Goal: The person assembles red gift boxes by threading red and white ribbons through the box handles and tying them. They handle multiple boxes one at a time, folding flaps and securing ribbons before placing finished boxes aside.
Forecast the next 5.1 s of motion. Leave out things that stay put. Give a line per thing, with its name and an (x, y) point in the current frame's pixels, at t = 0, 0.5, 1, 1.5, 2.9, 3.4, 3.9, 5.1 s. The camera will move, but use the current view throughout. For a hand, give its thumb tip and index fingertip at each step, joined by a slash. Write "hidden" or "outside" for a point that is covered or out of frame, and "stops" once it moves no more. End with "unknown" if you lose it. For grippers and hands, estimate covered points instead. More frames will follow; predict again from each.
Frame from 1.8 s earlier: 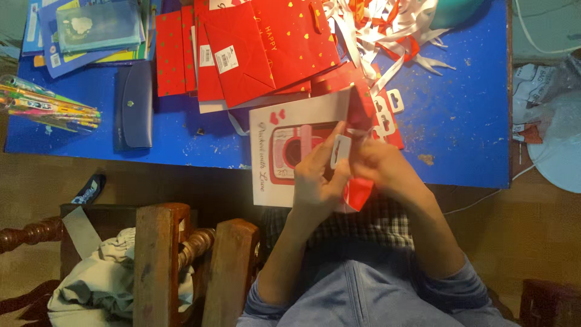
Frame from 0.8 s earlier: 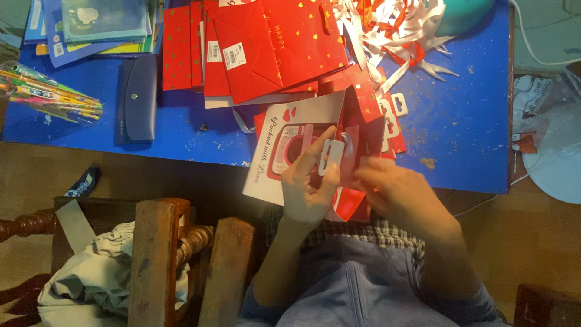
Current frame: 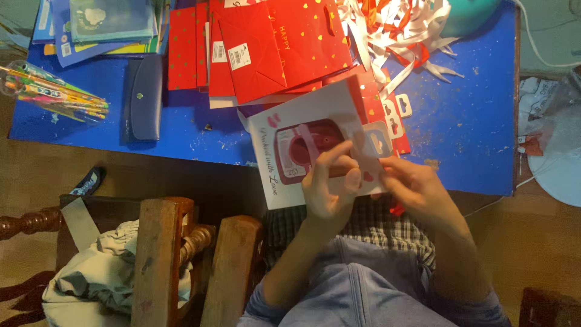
white "Packed with Love" gift bag: (313, 145) (311, 55) (307, 48) (306, 39) stops
red gift bag with gold hearts: (385, 163) (385, 163) (385, 163) (385, 163) (333, 149) (330, 147) stops
red ribbon: (397, 209) (404, 186) (410, 167) (418, 163) (368, 176) (365, 177) (363, 173) (352, 161)
left hand: (357, 170)/(346, 143) (359, 169)/(365, 162) (369, 112)/(362, 84) (403, 170)/(404, 154) (359, 163)/(354, 136) (355, 166)/(355, 146) (354, 167)/(354, 164) (353, 161)/(352, 163)
right hand: (382, 176)/(371, 160) (402, 95)/(396, 79) (415, 131)/(404, 128) (433, 124)/(425, 119) (393, 145)/(387, 139) (368, 170)/(366, 164) (367, 175)/(363, 166) (370, 176)/(366, 168)

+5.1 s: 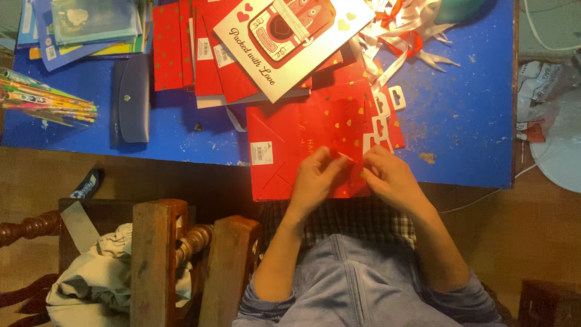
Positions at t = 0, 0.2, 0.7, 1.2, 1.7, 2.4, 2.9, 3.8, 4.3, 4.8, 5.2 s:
red gift bag with gold hearts: (309, 149) (308, 149) (308, 149) (308, 148) (308, 149) (307, 149) (303, 154) (302, 158) stops
red ribbon: (345, 158) (317, 148) (320, 150) (304, 160) (298, 172) (338, 164) (339, 173) (339, 167) (338, 163) (344, 156) (336, 162)
left hand: (346, 158)/(345, 160) (316, 143)/(323, 139) (333, 156)/(336, 152) (307, 168)/(312, 163) (256, 152)/(260, 139) (345, 135)/(341, 135) (344, 140)/(337, 141) (353, 143)/(335, 142) (345, 140)/(335, 142) (343, 139)/(336, 143) (324, 129)/(332, 134)
right hand: (364, 173)/(360, 165) (365, 172)/(368, 168) (369, 156)/(357, 161) (359, 166)/(358, 158) (361, 167)/(362, 153) (362, 148)/(365, 123) (357, 153)/(356, 129) (357, 145)/(354, 138) (352, 144)/(351, 134) (363, 137)/(363, 127) (360, 137)/(360, 131)

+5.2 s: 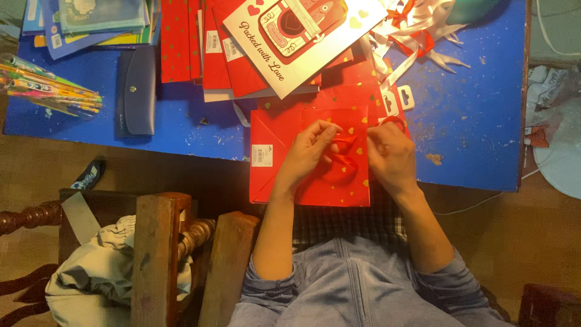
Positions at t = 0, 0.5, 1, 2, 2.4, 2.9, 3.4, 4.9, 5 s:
red gift bag with gold hearts: (309, 156) (308, 155) (308, 156) (315, 152) (319, 161) (315, 161) (301, 180) (304, 143) (303, 143)
red ribbon: (343, 162) (345, 157) (350, 154) (360, 149) (357, 154) (347, 170) hidden hidden hidden
red ribbon: (426, 42) (426, 42) (426, 42) (426, 42) (426, 42) (426, 42) (426, 42) (419, 44) (412, 60)
left hand: (332, 128)/(339, 133) (328, 131)/(336, 123) (346, 143)/(348, 129) (343, 157)/(342, 119) (336, 178)/(341, 136) (326, 173)/(329, 141) (334, 199)/(336, 192) (360, 162)/(351, 129) (360, 157)/(350, 124)
right hand: (368, 137)/(369, 131) (362, 146)/(361, 127) (391, 124)/(387, 136) (357, 187)/(360, 183) (363, 182)/(364, 177) (379, 165)/(407, 128) (339, 187)/(329, 167) (408, 71)/(422, 43) (412, 88)/(418, 61)

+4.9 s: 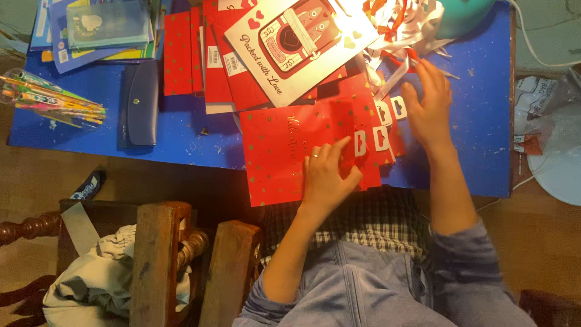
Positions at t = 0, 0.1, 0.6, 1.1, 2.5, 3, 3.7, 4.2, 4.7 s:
red ribbon: (410, 58) (403, 73) (361, 151) (371, 148) (381, 152) (415, 154) (409, 153) (404, 150) (411, 159)
left hand: (356, 171)/(347, 139) (356, 166)/(346, 134) (361, 161)/(363, 154) (357, 165)/(352, 143) (346, 174)/(347, 157) (341, 176)/(339, 159) (328, 159)/(328, 156) (342, 163)/(340, 161) (348, 167)/(348, 163)
right hand: (400, 83)/(413, 57) (404, 100)/(409, 74) (379, 174)/(376, 146) (391, 158)/(391, 142) (370, 156)/(368, 152) (356, 175)/(358, 169) (359, 175)/(358, 167) (362, 171)/(361, 165) (362, 171)/(361, 166)

